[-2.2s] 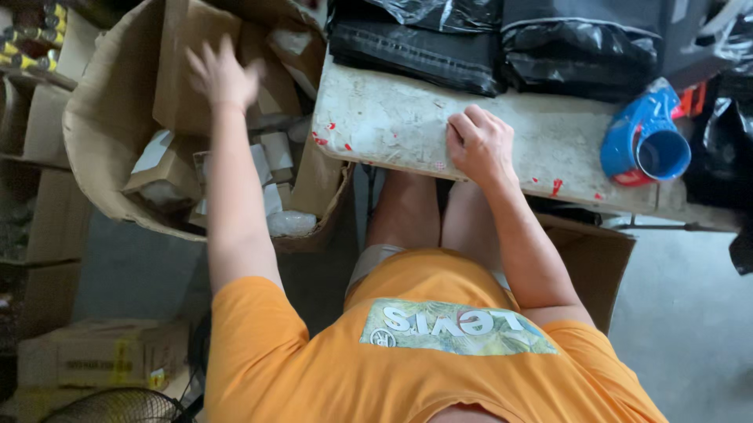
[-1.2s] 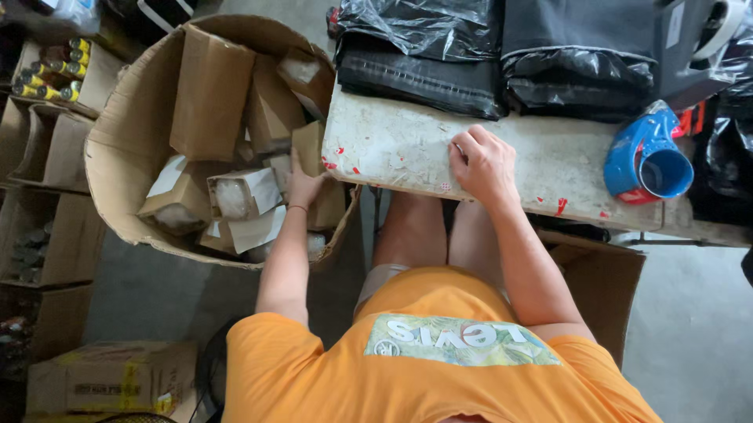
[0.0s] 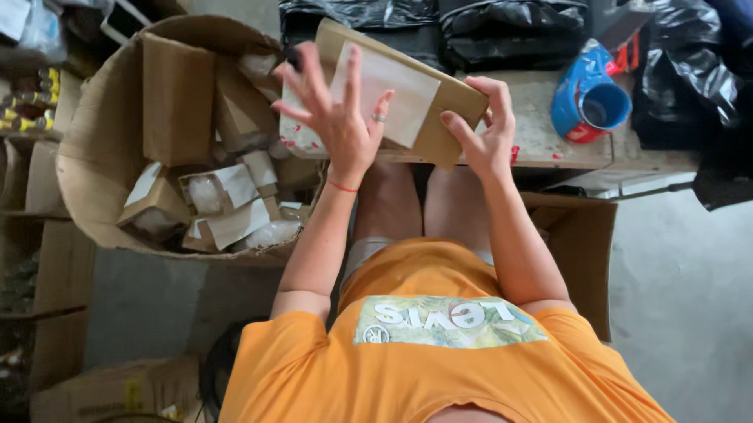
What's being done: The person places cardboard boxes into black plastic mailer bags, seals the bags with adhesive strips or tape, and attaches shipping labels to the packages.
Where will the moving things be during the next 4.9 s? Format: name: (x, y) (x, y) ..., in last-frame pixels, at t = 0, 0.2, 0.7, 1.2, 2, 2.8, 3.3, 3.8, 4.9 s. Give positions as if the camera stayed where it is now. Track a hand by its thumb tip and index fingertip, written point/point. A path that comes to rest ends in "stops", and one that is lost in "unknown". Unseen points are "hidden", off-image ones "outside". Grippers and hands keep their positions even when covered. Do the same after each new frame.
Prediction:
taped brown cardboard box: (398, 94) (408, 94) (435, 92) (450, 87) (440, 102) (439, 120) (436, 118) (430, 123) (458, 92)
white shipping label: (386, 94) (393, 93) (393, 111) (399, 114) (400, 132) (389, 132) (388, 131) (373, 129) (285, 117)
left hand: (387, 91)/(331, 57) (400, 100)/(383, 62) (393, 110)/(388, 83) (398, 110)/(406, 75) (404, 123)/(406, 104) (406, 129)/(402, 116) (406, 132)/(398, 112) (407, 131)/(406, 129) (257, 81)/(236, 64)
right hand: (449, 118)/(471, 84) (446, 116)/(466, 88) (435, 131)/(458, 95) (436, 134)/(459, 95) (440, 145)/(455, 107) (438, 147)/(453, 109) (439, 147)/(454, 109) (439, 148)/(454, 110) (525, 96)/(527, 82)

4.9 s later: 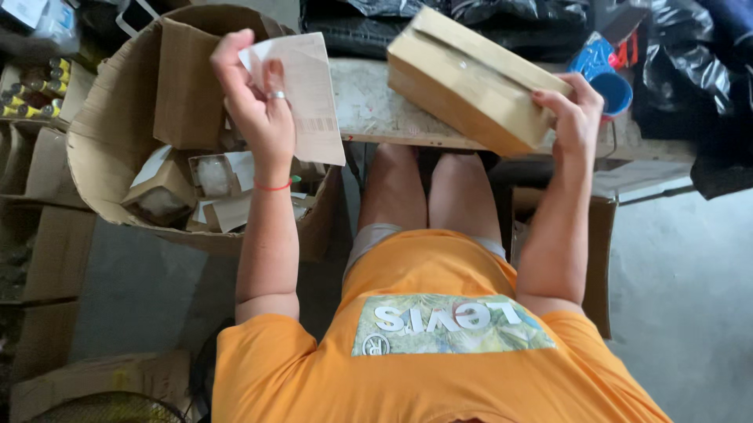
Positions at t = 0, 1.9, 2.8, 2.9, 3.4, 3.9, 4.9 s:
taped brown cardboard box: (476, 82) (472, 85) (451, 91) (449, 86) (461, 90) (515, 84) (496, 137)
white shipping label: (301, 96) (324, 150) stops
black plastic mailer bag: hidden (375, 30) (410, 22) (402, 17) (380, 25) (434, 42) (438, 76)
left hand: (276, 58)/(257, 38) (325, 12)/(332, 6) (343, 72)/(349, 9) (344, 75)/(343, 9) (383, 96)/(393, 15) (418, 127)/(453, 72) (430, 189)/(452, 153)
right hand: (538, 96)/(541, 82) (500, 159)/(549, 100) (540, 121)/(521, 70) (537, 129)/(532, 74) (479, 149)/(530, 90) (545, 127)/(559, 95) (470, 135)/(529, 118)

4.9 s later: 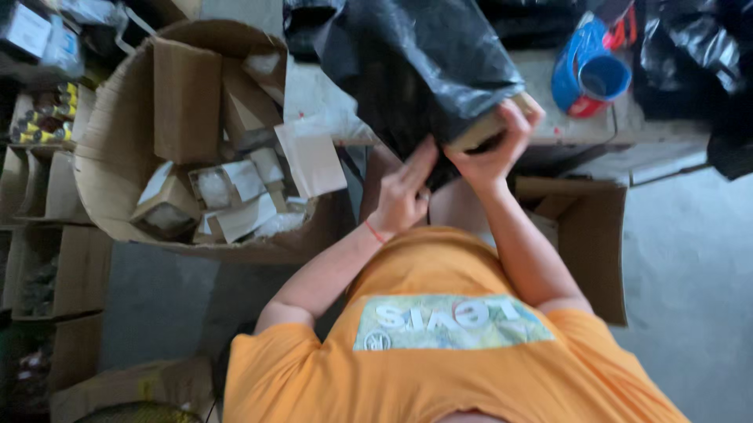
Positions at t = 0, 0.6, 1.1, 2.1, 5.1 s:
black plastic mailer bag: (418, 68) (422, 69) (462, 88) (416, 76) (436, 28)
left hand: (422, 182)/(438, 144) (422, 160)/(426, 148) (430, 185)/(436, 176) (297, 57)/(287, 43) (347, 37)/(338, 30)
right hand: (456, 124)/(513, 102) (448, 131)/(482, 99) (483, 102)/(505, 91) (465, 150)/(476, 124) (532, 41)/(529, 34)

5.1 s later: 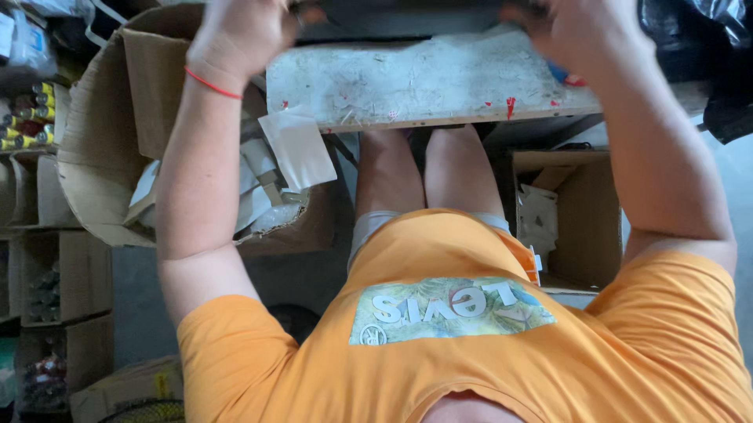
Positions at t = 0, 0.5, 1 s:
black plastic mailer bag: (412, 16) (404, 55) (394, 48)
left hand: (317, 33)/(307, 27) (323, 81)/(311, 67) (293, 16)/(288, 26)
right hand: (518, 23)/(514, 15) (492, 90)/(501, 79) (487, 50)/(494, 59)

